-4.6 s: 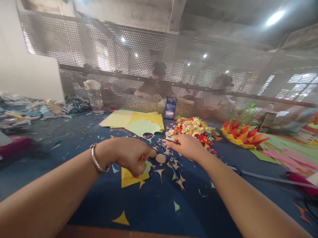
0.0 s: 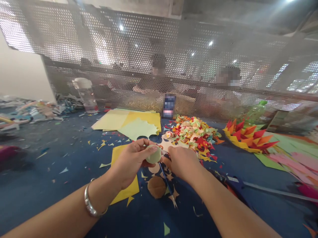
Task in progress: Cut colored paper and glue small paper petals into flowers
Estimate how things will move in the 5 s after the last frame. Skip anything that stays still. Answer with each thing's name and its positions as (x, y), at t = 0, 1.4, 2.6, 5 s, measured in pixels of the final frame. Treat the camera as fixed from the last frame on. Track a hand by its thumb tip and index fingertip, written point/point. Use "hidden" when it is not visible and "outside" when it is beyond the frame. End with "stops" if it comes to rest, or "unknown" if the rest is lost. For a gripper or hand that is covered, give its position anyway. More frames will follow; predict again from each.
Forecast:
left hand: (158, 145)/(155, 149) (156, 149)/(155, 153) (165, 154)/(161, 152) unknown

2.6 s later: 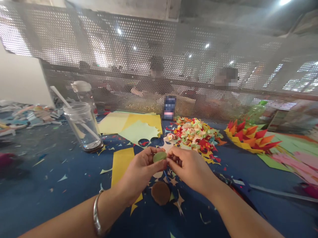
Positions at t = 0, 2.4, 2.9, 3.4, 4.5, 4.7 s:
clear plastic cup with straw: (84, 127) hidden hidden outside stops
right hand: (170, 160)/(170, 164) (170, 159)/(175, 165) (169, 161)/(173, 167) (165, 164)/(168, 169) stops

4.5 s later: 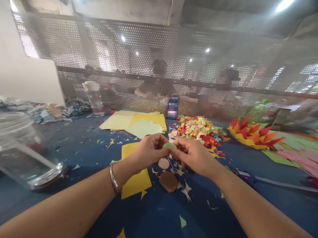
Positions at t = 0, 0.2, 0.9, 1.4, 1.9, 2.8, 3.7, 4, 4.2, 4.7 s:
left hand: (173, 153)/(169, 148) (173, 152)/(168, 145) (169, 145)/(166, 139) (170, 144)/(164, 139) (170, 144)/(165, 139) (171, 147)/(166, 147) (165, 144)/(162, 143) (167, 145)/(163, 145) (169, 146)/(163, 145) (167, 138)/(167, 141)
right hand: (172, 151)/(175, 155) (171, 151)/(175, 154) (174, 146)/(177, 151) (175, 146)/(178, 150) (175, 146)/(178, 150) (172, 146)/(176, 152) (174, 147)/(179, 153) (174, 147)/(177, 149) (174, 147)/(176, 147) (175, 146)/(178, 150)

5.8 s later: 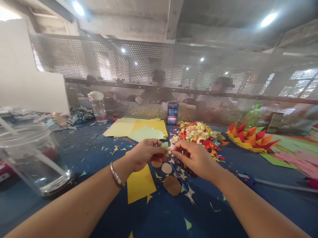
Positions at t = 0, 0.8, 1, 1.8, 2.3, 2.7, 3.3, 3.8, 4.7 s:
light green paper circle: (166, 147) (170, 152) (173, 154) (172, 145) (174, 147) (174, 146) (174, 147) (173, 146) (171, 149)
left hand: (170, 152)/(163, 151) (172, 155)/(173, 160) (175, 151)/(175, 161) (176, 148)/(168, 145) (175, 147)/(169, 147) (176, 149)/(172, 148) (173, 150)/(170, 151) (174, 149)/(169, 150) (178, 152)/(171, 154)
right hand: (175, 154)/(176, 155) (176, 152)/(174, 155) (176, 150)/(175, 154) (177, 148)/(177, 147) (177, 148)/(178, 149) (176, 151)/(178, 152) (176, 148)/(178, 148) (176, 147)/(178, 145) (176, 149)/(178, 149)

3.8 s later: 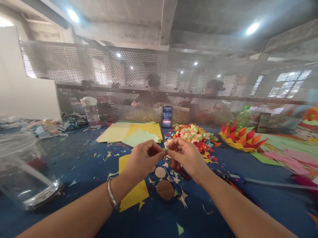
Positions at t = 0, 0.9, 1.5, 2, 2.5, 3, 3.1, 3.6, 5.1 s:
light green paper circle: (165, 150) (163, 153) (164, 156) (159, 147) (157, 145) (155, 143) (155, 143) (156, 148) (154, 142)
thin blue pen: (171, 181) (171, 181) (171, 181) (171, 172) (170, 163) (169, 153) (169, 154) (167, 152) (166, 155)
left hand: (166, 153)/(161, 155) (169, 156)/(163, 158) (168, 160)/(164, 165) (161, 150)/(159, 156) (160, 148)/(156, 153) (158, 147)/(153, 151) (158, 147)/(152, 151) (158, 152)/(153, 155) (159, 143)/(155, 150)
right hand: (167, 151)/(170, 149) (168, 153)/(169, 153) (168, 156)/(167, 157) (173, 176)/(174, 177) (172, 175)/(176, 176) (175, 161)/(178, 162) (174, 161)/(177, 162) (175, 165)/(175, 165) (175, 163)/(176, 165)

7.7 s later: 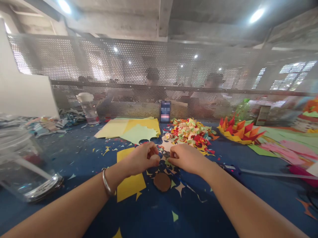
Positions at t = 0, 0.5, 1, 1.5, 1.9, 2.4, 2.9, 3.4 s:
pale pink paper circle: (156, 158) (158, 150) (160, 148) (160, 147) (161, 146) (162, 149) (161, 149) (161, 151)
left hand: (159, 161)/(157, 156) (163, 154)/(156, 148) (163, 150)/(162, 144) (164, 151)/(162, 147) (164, 150)/(163, 146) (161, 151)/(162, 155) (163, 148)/(161, 151) (159, 155)/(159, 156)
right hand: (171, 159)/(175, 161) (165, 155)/(161, 152) (165, 152)/(166, 154) (166, 150)/(167, 154) (166, 150)/(167, 151) (167, 152)/(167, 154) stops

